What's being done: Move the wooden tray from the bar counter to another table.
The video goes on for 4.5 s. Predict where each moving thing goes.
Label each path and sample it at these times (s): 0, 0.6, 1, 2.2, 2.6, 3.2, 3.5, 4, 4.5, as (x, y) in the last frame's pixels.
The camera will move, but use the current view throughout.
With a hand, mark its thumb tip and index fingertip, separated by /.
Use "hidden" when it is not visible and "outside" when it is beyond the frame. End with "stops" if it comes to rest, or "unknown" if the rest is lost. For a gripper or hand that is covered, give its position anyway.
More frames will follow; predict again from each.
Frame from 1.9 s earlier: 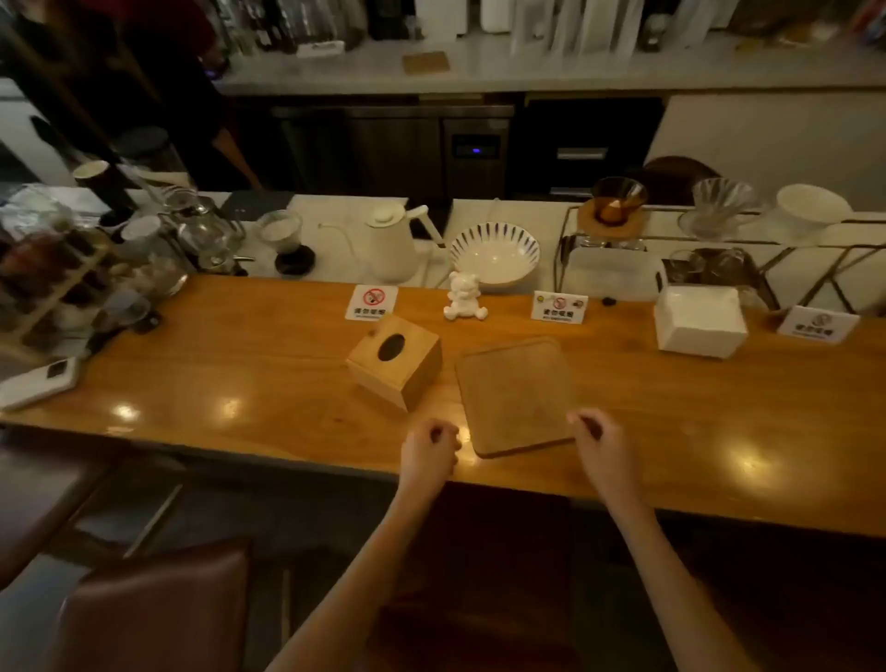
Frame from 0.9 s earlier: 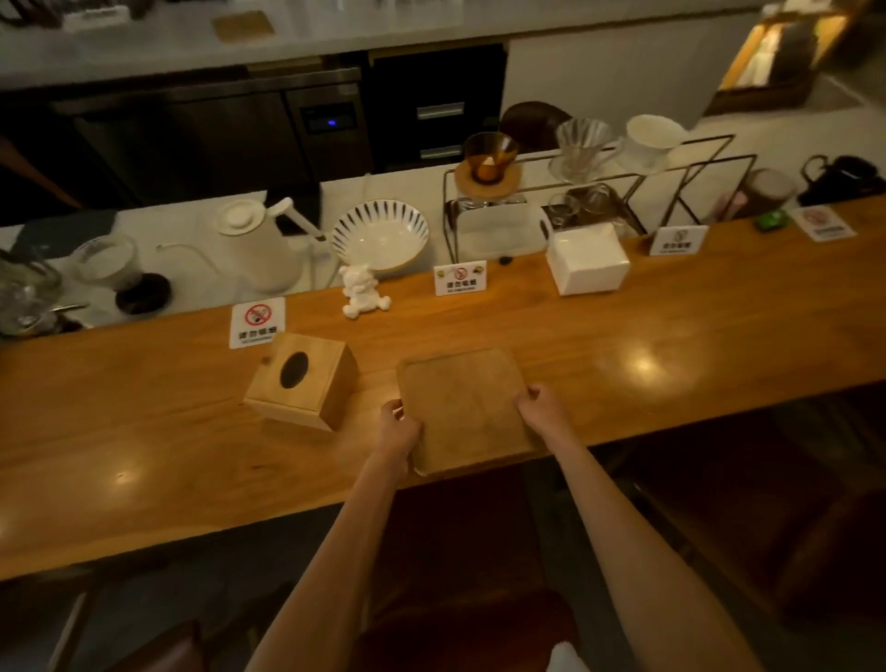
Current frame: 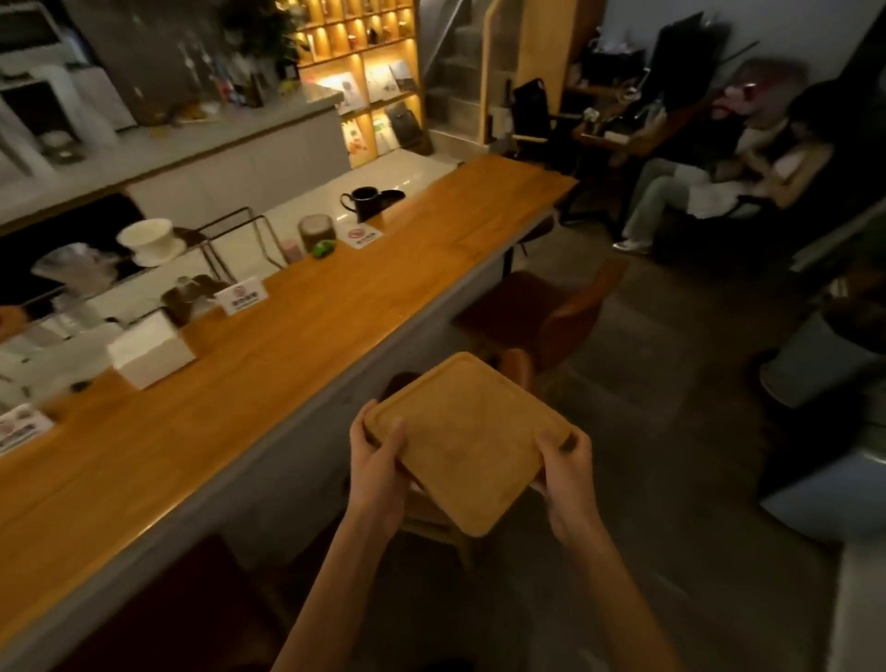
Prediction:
square wooden tray: (468, 439) (571, 253) (601, 183) (574, 66) (520, 49) (430, 56) (397, 77) (394, 106) (406, 139)
left hand: (404, 416)/(377, 398) (512, 243)/(494, 240) (557, 172)/(537, 176) (566, 70)/(554, 77) (517, 52)/(511, 55) (432, 60)/(423, 65) (405, 78)/(403, 83) (414, 106)/(414, 114) (425, 138)/(426, 143)
right hand: (536, 425)/(558, 414) (616, 244)/(611, 246) (635, 164)/(624, 179) (580, 59)/(573, 72) (522, 46)/(517, 53) (426, 52)/(421, 59) (384, 74)/(376, 82) (372, 105)/(368, 113) (387, 144)/(392, 151)

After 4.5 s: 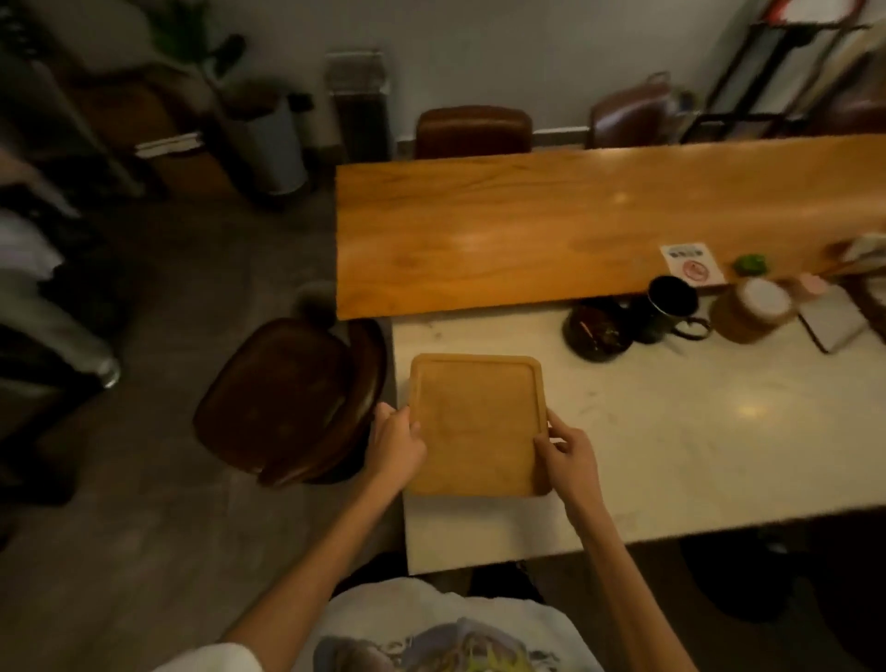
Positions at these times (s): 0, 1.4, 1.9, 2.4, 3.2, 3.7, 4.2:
square wooden tray: (478, 424) (456, 389) (453, 375) (453, 375) (454, 375) (453, 375) (453, 368)
left hand: (414, 421)/(414, 424) (396, 393)/(387, 374) (397, 374)/(386, 359) (397, 373)/(386, 360) (398, 373)/(386, 361) (399, 373)/(387, 360) (390, 406)/(385, 396)
right hand: (540, 428)/(540, 401) (507, 384)/(507, 364) (504, 369)/(507, 347) (503, 367)/(504, 346) (503, 366)/(503, 347) (504, 369)/(503, 349) (531, 380)/(527, 384)

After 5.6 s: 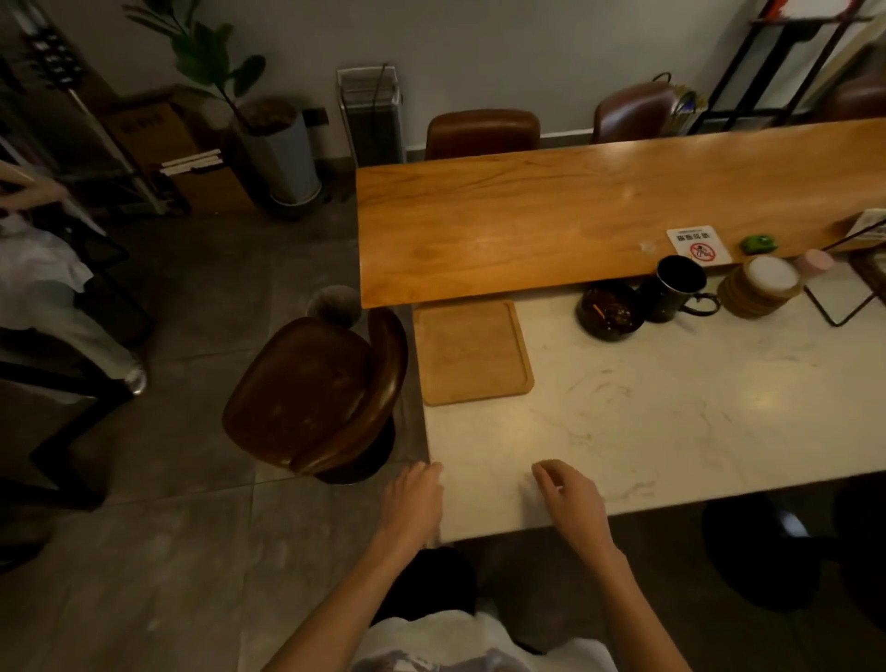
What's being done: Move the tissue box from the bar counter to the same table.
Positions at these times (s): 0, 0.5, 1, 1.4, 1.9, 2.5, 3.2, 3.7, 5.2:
left hand: (437, 483)/(444, 477) (259, 410)/(271, 422) (76, 223)/(96, 224) (108, 108)/(122, 113) (321, 1)/(331, 6) outside outside outside outside
right hand: (537, 471)/(531, 471) (352, 416)/(349, 429) (143, 224)/(152, 236) (186, 119)/(197, 130) (347, 5)/(349, 18) outside outside/(816, 2) outside outside

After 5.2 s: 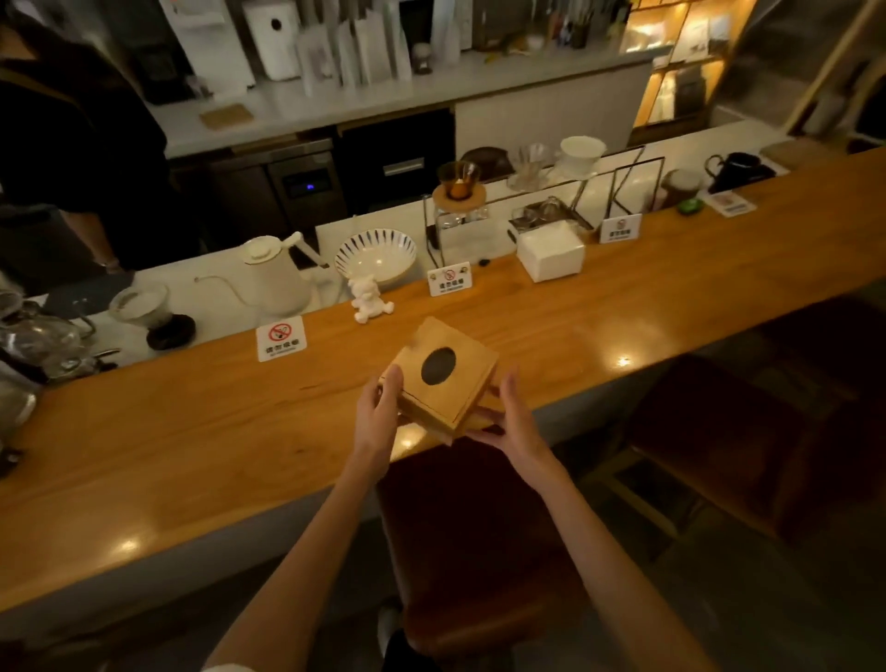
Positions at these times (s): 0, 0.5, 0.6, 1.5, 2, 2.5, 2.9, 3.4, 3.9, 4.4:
wooden tissue box: (440, 377) (764, 499) (844, 498) outside outside outside outside outside outside (814, 38)
left hand: (400, 366)/(405, 372) (784, 437)/(764, 437) (878, 449)/(810, 418) outside outside outside outside outside outside (869, 7)/(848, 20)
right hand: (501, 368)/(500, 359) outside/(840, 480) outside outside outside outside outside outside outside (836, 2)/(821, 18)

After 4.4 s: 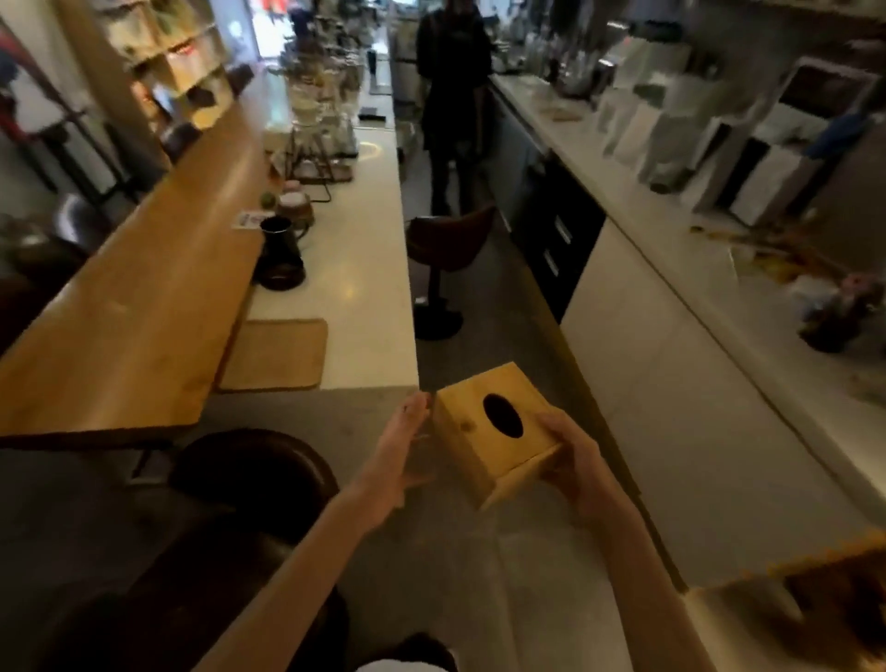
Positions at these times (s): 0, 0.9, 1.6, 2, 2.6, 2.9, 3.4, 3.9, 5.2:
wooden tissue box: (497, 431) (363, 322) (354, 305) (364, 294) (375, 331) (375, 339) (385, 340) (383, 340) (368, 341)
left hand: (424, 398)/(439, 396) (386, 316)/(344, 361) (371, 294)/(364, 332) (379, 302)/(378, 307) (369, 340)/(352, 346) (372, 355)/(360, 359) (382, 362)/(382, 355) (379, 357)/(373, 356) (361, 356)/(352, 364)
right hand: (535, 415)/(522, 414) (384, 316)/(365, 310) (354, 284)/(342, 305) (361, 278)/(346, 297) (376, 319)/(368, 331) (369, 322)/(357, 331) (379, 324)/(363, 330) (377, 324)/(363, 332) (362, 321)/(348, 334)

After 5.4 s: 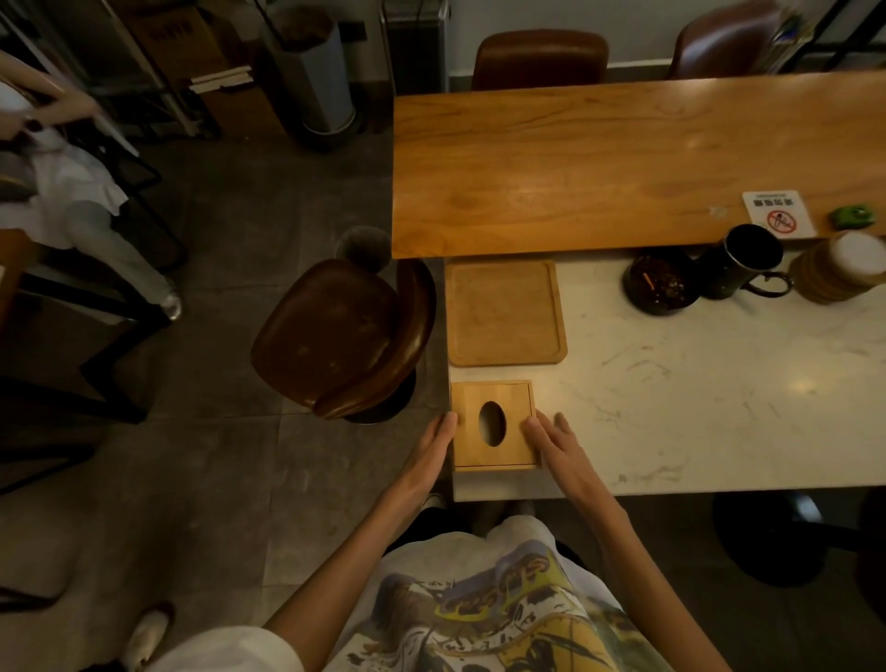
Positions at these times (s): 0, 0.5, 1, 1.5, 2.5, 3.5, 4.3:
left hand: (455, 415)/(460, 408) (462, 417)/(471, 414) (462, 420)/(473, 418) (460, 420)/(472, 416) (463, 421)/(468, 407) (472, 422)/(465, 399) (476, 425)/(463, 398)

